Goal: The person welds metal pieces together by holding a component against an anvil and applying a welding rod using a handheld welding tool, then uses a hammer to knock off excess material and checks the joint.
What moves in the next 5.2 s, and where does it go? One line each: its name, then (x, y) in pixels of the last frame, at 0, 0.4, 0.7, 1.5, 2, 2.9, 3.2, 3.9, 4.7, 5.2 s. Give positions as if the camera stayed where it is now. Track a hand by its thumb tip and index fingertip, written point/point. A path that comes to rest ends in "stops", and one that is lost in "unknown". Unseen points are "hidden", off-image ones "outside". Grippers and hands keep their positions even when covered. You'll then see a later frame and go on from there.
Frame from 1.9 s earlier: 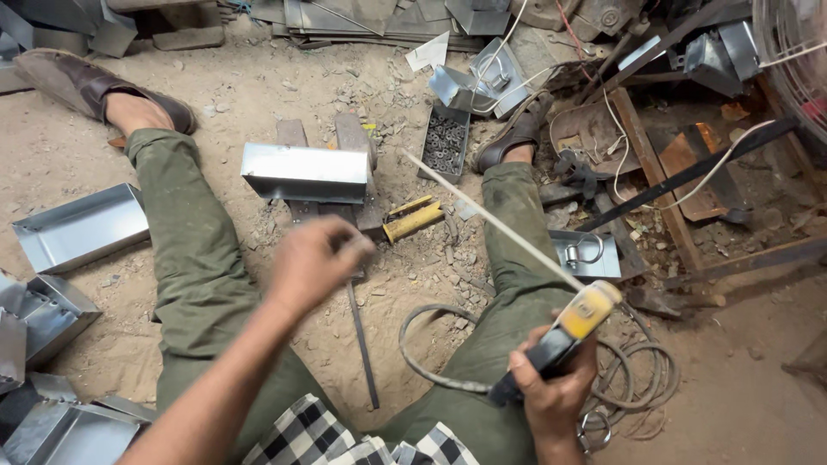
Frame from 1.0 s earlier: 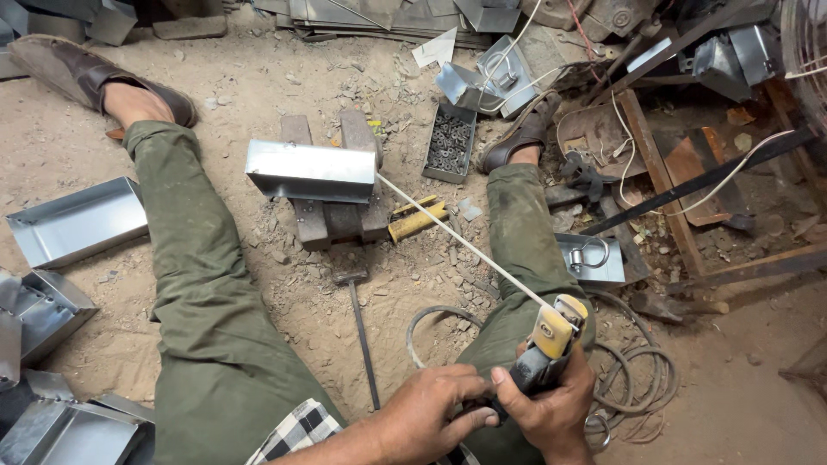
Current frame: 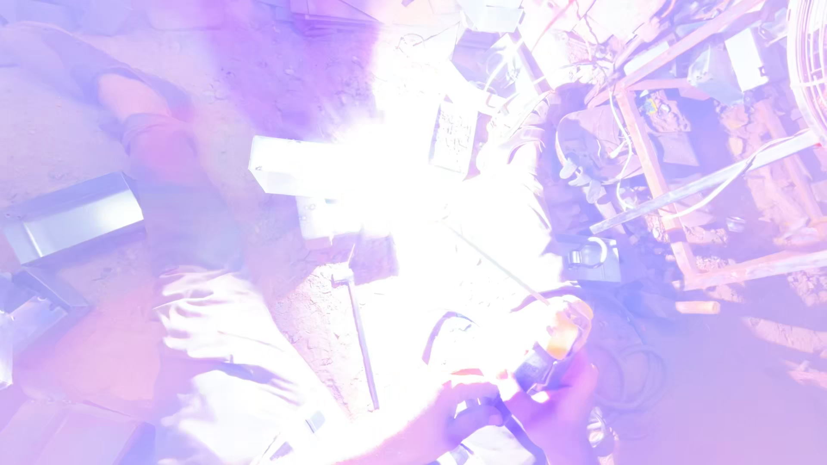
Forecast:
left hand: (506, 422)/(504, 415) (499, 427)/(492, 406) (498, 425)/(494, 405) (498, 422)/(495, 402) (498, 424)/(497, 411) (498, 418)/(494, 397) (499, 423)/(496, 404) (495, 419)/(497, 400) (490, 410)/(491, 391) (490, 409)/(493, 390)

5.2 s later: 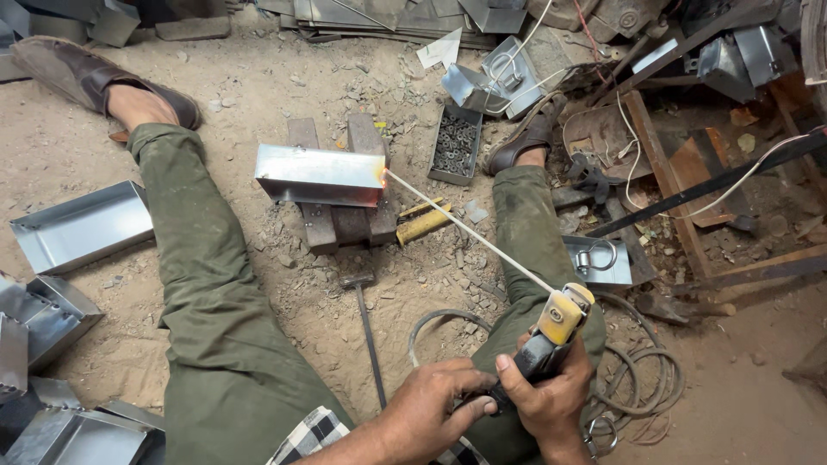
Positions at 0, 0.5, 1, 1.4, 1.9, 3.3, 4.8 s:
galvanized sheet metal box: (319, 174) (319, 174) (319, 174) (319, 174) (319, 174) (319, 174) (320, 194)
left hand: (490, 411)/(493, 392) (488, 407)/(494, 384) (487, 399)/(489, 379) (484, 397)/(486, 375) (480, 397)/(495, 383) (484, 398)/(489, 374) (327, 172)/(326, 180)
right hand: (502, 359)/(531, 339) (507, 358)/(539, 331) (499, 348)/(529, 327) (498, 346)/(528, 327) (497, 347)/(526, 328) (502, 348)/(534, 323) (499, 331)/(529, 314)

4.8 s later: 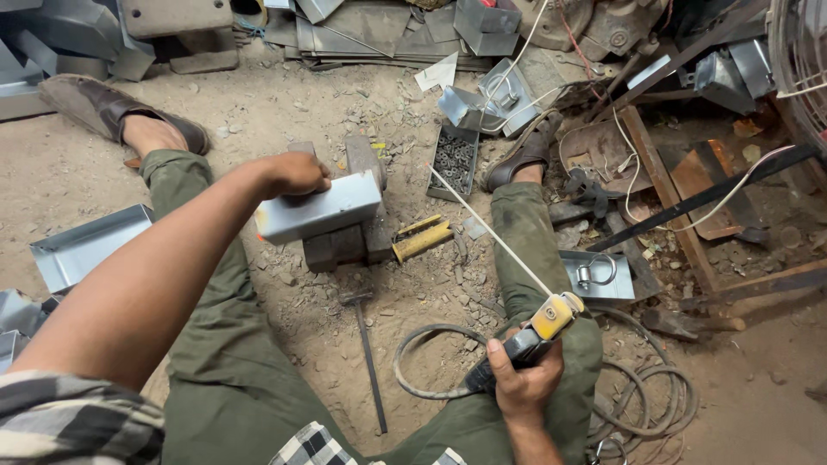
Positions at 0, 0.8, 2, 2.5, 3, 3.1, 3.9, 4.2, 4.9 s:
galvanized sheet metal box: (319, 208) (310, 175) (314, 176) stops
yellow and black electrode holder with welding rod: (536, 333) (527, 336) (508, 344) (509, 350) (505, 345) (505, 345) (509, 351) (530, 339) (504, 357)
left hand: (327, 186)/(327, 193) (359, 218)/(362, 190) (455, 412)/(462, 376) (452, 407)/(460, 376) (455, 411)/(459, 380) (454, 412)/(459, 379) (320, 205)/(310, 170) (316, 202)/(311, 170) (320, 197)/(312, 170)
right hand: (493, 343)/(524, 325) (486, 353)/(516, 329) (468, 357)/(493, 340) (467, 361)/(495, 336) (466, 359)/(492, 343) (466, 359)/(492, 342) (471, 362)/(497, 344) (505, 348)/(516, 329) (475, 376)/(504, 348)

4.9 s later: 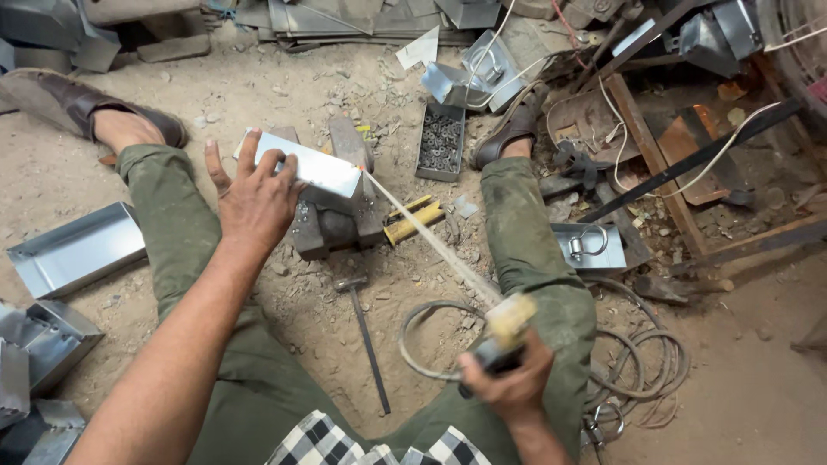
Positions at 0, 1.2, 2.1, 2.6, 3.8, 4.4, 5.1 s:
yellow and black electrode holder with welding rod: (499, 340) (532, 328) (505, 331) (507, 331) (512, 335) (507, 333) (515, 336)
left hand: (304, 188)/(294, 160) (317, 186)/(315, 137) (458, 389)/(460, 358) stops
right hand: (471, 360)/(498, 331) (492, 342)/(515, 321) (465, 347)/(488, 333) (465, 346)/(488, 331) (469, 349)/(495, 327) stops

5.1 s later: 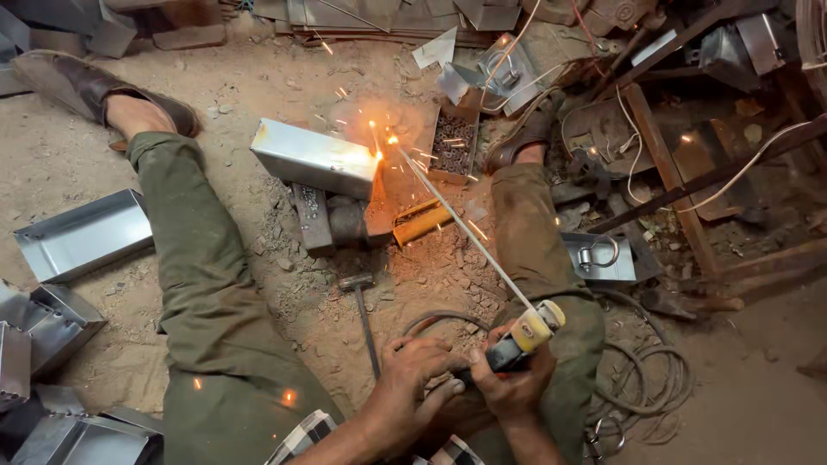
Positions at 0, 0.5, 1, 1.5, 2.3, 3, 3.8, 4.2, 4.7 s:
yellow and black electrode holder with welding rod: (519, 340) (513, 346) (512, 343) (517, 347) (515, 341) (510, 341) (513, 353) (511, 353) (520, 357)
left hand: (457, 389)/(460, 364) (462, 407)/(460, 379) (462, 405)/(460, 379) (464, 402)/(462, 381) (461, 402)/(461, 374) (462, 401)/(459, 384) (461, 415)/(453, 395) (462, 418)/(457, 398) (459, 409)/(463, 387)
right hand: (474, 350)/(500, 331) (472, 362)/(494, 345) (470, 359)/(491, 346) (474, 357)/(496, 339) (474, 357)/(496, 341) (468, 359)/(491, 347) (472, 370)/(496, 350) (470, 370)/(492, 354) (477, 371)/(500, 352)

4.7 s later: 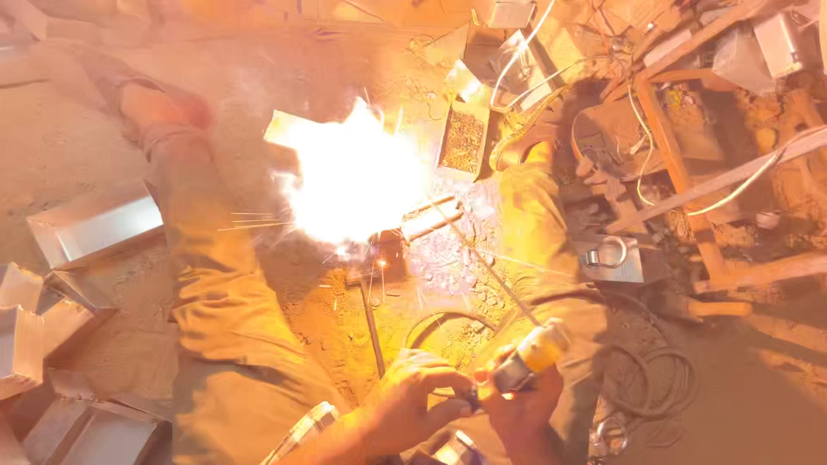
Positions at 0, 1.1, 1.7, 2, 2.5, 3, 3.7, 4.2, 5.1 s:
galvanized sheet metal box: (323, 150) (337, 162) (332, 187) (333, 191) (344, 183) (342, 154) (333, 165) stops
yellow and black electrode holder with welding rod: (527, 359) (531, 340) (533, 338) (533, 339) (534, 337) (535, 336) (530, 354) (530, 357) (523, 355)
left hand: (465, 410)/(469, 388) (345, 179)/(341, 118) (323, 218)/(329, 171) (325, 229)/(333, 197) (353, 173)/(348, 163) (329, 124)/(332, 129) (320, 193)/(328, 174) (317, 211)/(330, 165) (314, 212)/(330, 169)
right hand: (483, 372)/(506, 353) (489, 351)/(514, 338) (490, 350)/(516, 335) (491, 350)/(517, 335) (490, 349)/(516, 335) (491, 348)/(519, 331) (487, 367)/(512, 351) (487, 373)/(510, 354) (479, 370)/(502, 355)

